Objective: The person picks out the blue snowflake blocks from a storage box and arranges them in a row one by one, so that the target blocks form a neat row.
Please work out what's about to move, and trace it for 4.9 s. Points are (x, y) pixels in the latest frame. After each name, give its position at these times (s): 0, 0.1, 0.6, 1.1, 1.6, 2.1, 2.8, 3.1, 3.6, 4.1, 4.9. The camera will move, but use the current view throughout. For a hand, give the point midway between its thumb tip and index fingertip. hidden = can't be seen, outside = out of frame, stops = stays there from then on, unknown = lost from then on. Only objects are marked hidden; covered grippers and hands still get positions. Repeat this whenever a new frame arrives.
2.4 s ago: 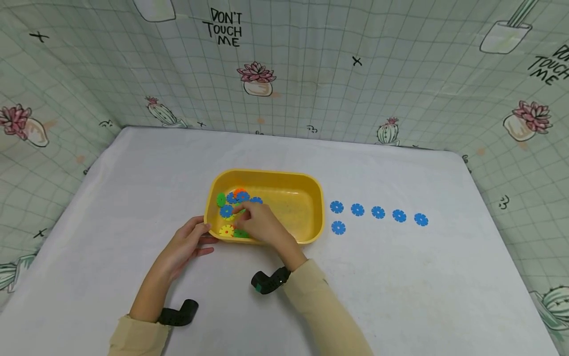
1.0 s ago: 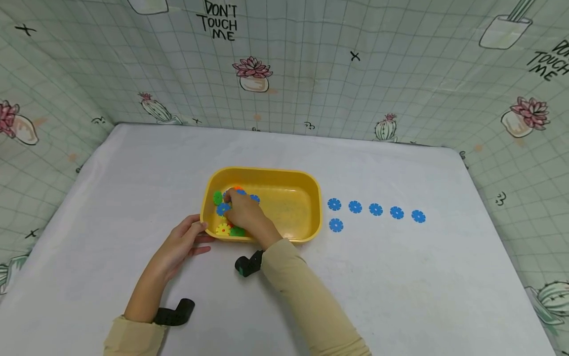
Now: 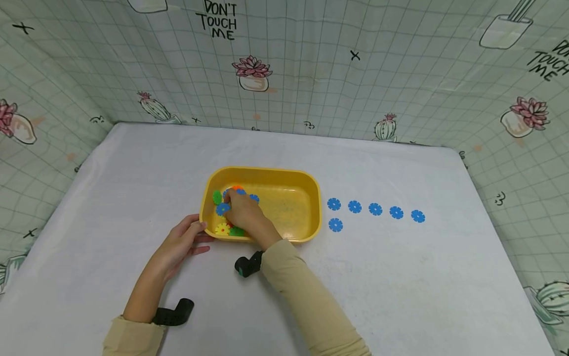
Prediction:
blue snowflake block: (223, 209) (223, 208) (223, 211) (223, 225) (229, 228) (248, 224) (304, 224) (324, 219) (350, 218) (358, 226) (357, 227)
right hand: (228, 207) (228, 207) (228, 208) (231, 220) (238, 225) (259, 221) (312, 223) (332, 221) (357, 220) (365, 226) (365, 228)

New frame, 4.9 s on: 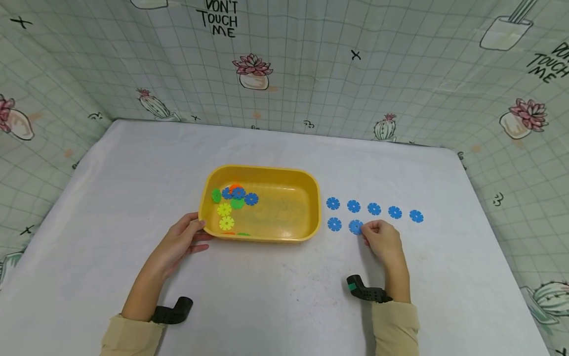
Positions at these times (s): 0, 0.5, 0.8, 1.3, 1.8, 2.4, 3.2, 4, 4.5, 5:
right hand: (364, 228) (363, 228) (363, 228) (364, 227) (364, 227) (362, 224) (318, 200) (265, 198) (254, 196) (253, 198)

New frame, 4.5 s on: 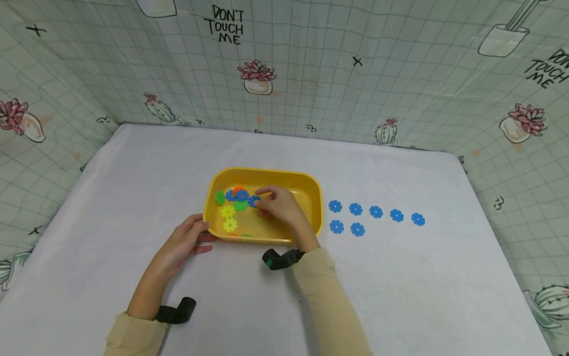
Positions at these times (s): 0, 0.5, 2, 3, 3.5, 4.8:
blue snowflake block: (254, 202) (255, 201) (254, 204) (252, 208) (248, 219) (288, 221)
right hand: (257, 198) (257, 200) (258, 204) (256, 206) (254, 216) (294, 219)

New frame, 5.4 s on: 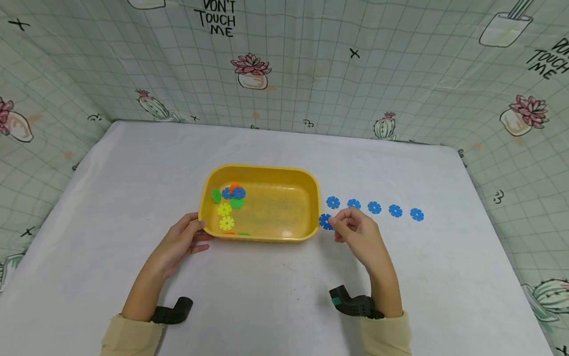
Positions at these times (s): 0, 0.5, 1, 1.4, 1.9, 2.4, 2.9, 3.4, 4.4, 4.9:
blue snowflake block: (326, 222) (357, 224) (378, 226) (382, 230) (377, 229) stops
right hand: (333, 220) (366, 222) (385, 224) (387, 227) (384, 228) (384, 229) (383, 230) (383, 229) (382, 228) (387, 220)

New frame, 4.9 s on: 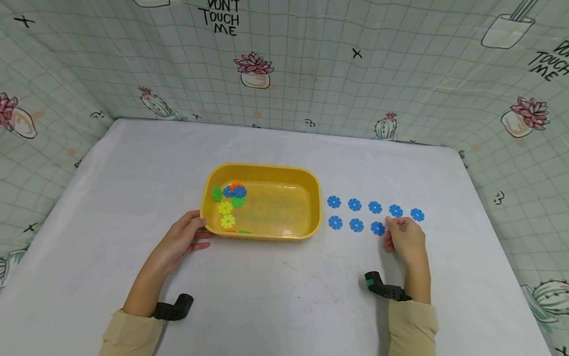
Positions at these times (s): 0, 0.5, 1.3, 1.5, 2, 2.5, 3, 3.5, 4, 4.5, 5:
blue snowflake block: (240, 192) (240, 192) (240, 192) (240, 192) (240, 192) (239, 192) (240, 192) (240, 194) (241, 195) (248, 200) (252, 196)
right hand: (388, 220) (370, 194) (289, 170) (276, 172) (248, 184) (238, 194) (243, 193) (242, 193) (243, 195) (251, 197) (257, 193)

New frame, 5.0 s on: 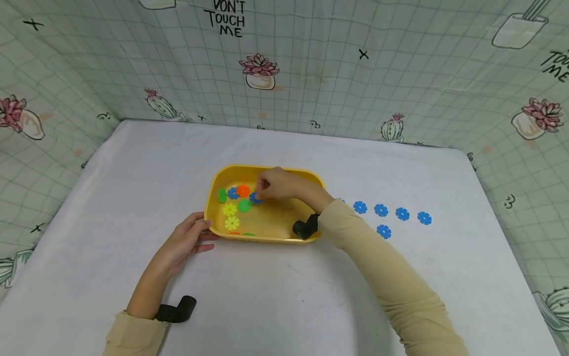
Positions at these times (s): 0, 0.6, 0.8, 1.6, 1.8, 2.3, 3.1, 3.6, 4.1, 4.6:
blue snowflake block: (256, 198) (280, 191) (298, 196) (344, 207) (359, 209) (383, 218) (406, 232) stops
right hand: (261, 195) (288, 190) (306, 196) (351, 207) (365, 209) (389, 219) (411, 234) stops

